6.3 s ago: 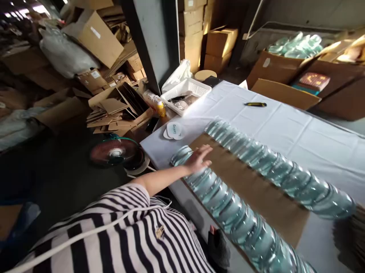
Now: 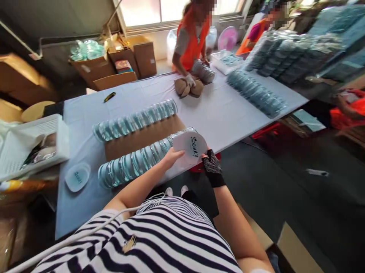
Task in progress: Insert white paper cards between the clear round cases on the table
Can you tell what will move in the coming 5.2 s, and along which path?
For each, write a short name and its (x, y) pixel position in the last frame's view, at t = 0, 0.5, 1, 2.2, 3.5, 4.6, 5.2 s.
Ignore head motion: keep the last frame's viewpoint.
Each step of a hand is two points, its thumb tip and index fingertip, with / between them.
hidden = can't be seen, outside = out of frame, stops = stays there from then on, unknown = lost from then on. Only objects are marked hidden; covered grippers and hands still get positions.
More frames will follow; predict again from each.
stack of white printed paper cards: (190, 148) (178, 129) (186, 124) (189, 124) (180, 126) (177, 128) (169, 128)
white printed paper card: hidden (216, 146) (197, 140) hidden hidden hidden hidden
white printed paper card: hidden hidden hidden hidden hidden (195, 127) (182, 147)
left hand: (188, 152)/(187, 149) (178, 132)/(176, 129) (186, 126)/(185, 125) (188, 127)/(186, 125) (179, 127)/(177, 126) (177, 130)/(176, 128) (169, 130)/(167, 129)
right hand: (203, 155)/(204, 146) (221, 148)/(221, 150) (201, 142)/(203, 142) (202, 126)/(202, 126) (192, 146)/(193, 147) (199, 135)/(199, 136) (185, 151)/(186, 151)

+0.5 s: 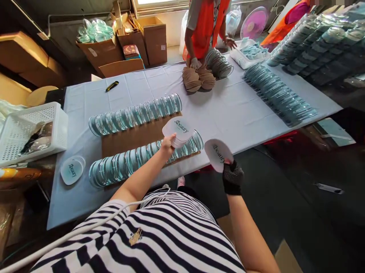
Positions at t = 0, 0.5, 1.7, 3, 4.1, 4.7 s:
stack of white printed paper cards: (179, 130) (189, 124) (192, 124) (181, 125) (177, 128) (170, 127)
white printed paper card: (218, 155) (198, 143) hidden hidden hidden hidden
white printed paper card: hidden hidden hidden hidden (198, 130) (181, 149)
left hand: (177, 134)/(176, 129) (188, 127)/(187, 124) (190, 128)/(189, 125) (180, 127)/(178, 125) (177, 131)/(177, 128) (169, 129)/(167, 127)
right hand: (225, 159)/(224, 160) (203, 146)/(206, 147) (206, 128)/(206, 128) (192, 150)/(193, 150) (201, 140)/(201, 140) (184, 154)/(185, 154)

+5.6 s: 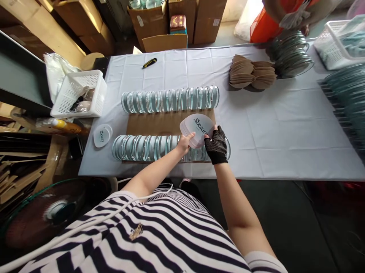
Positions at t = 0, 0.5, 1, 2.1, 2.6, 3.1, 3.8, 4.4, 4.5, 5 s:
stack of white printed paper cards: (196, 130) (178, 131) (177, 131) (172, 133) (171, 128) (171, 129) (172, 130) (159, 128) (163, 128) (160, 130)
white printed paper card: hidden (201, 161) (193, 153) hidden hidden hidden hidden hidden hidden hidden
white printed paper card: hidden hidden hidden (181, 131) (181, 152) hidden hidden hidden hidden hidden
left hand: (194, 132)/(194, 128) (176, 130)/(177, 128) (175, 131)/(176, 129) (172, 133)/(173, 131) (170, 129)/(171, 127) (169, 129)/(171, 127) (169, 131)/(171, 130) (159, 128)/(160, 126) (159, 129)/(161, 127) (159, 132)/(160, 127)
right hand: (206, 136)/(211, 127) (205, 170)/(208, 171) (190, 159)/(193, 159) (184, 142)/(189, 138) (181, 165)/(185, 162) (180, 157)/(180, 158) (186, 138)/(189, 137) (179, 171)/(184, 169) (175, 174)/(178, 171) (167, 157)/(170, 156)

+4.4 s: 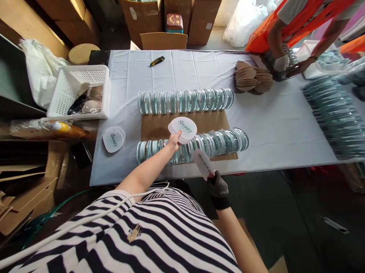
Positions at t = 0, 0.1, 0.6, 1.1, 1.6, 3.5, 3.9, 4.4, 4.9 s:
stack of white printed paper cards: (183, 130) (187, 130) (184, 131) (185, 131) (186, 134) (175, 137) (181, 142) (164, 128) (165, 129)
white printed paper card: hidden hidden hidden hidden hidden (178, 133) (177, 148) (177, 166) (174, 155)
left hand: (184, 130)/(183, 128) (184, 131)/(184, 128) (184, 133)/(182, 128) (184, 135)/(183, 129) (186, 135)/(186, 132) (176, 142)/(175, 137) (180, 146)/(179, 142) (164, 128)/(163, 126) (164, 128)/(164, 127)
right hand: (210, 170)/(211, 168) (204, 174)/(205, 170) (193, 158)/(194, 157) (191, 158)/(192, 159) (198, 138)/(199, 132) (182, 146)/(182, 137) unknown

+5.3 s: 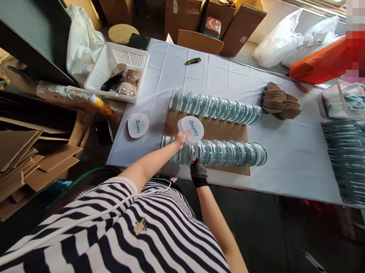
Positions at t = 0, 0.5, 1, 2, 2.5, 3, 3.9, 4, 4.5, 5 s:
stack of white printed paper cards: (191, 130) (192, 130) (196, 137) (183, 127) (186, 132) (159, 119) (142, 120) stops
white printed paper card: hidden hidden hidden hidden hidden (203, 150) (171, 155) (170, 151) hidden hidden
left hand: (192, 130)/(190, 127) (193, 132)/(191, 130) (192, 140)/(191, 138) (180, 127)/(181, 126) (185, 132)/(185, 131) (158, 121)/(156, 121) (168, 138)/(170, 138) (168, 138)/(170, 138) (166, 139)/(170, 137) (167, 146)/(163, 140)
right hand: (194, 164)/(194, 163) (189, 159)/(186, 161) (198, 146)/(197, 139) (181, 159)/(180, 159) (200, 142)/(205, 135) (202, 162)/(205, 159) (173, 162)/(174, 162) (171, 161)/(172, 161) (162, 155)/(159, 155) (232, 154)/(235, 150)

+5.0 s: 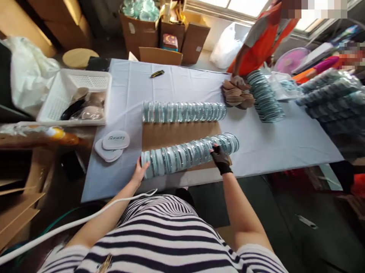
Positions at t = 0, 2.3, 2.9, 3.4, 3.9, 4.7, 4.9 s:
row of clear round cases: (188, 155) hidden hidden (247, 148) stops
row of clear round cases: (184, 112) hidden (202, 154) (195, 148) (186, 150) (197, 150) (198, 150)

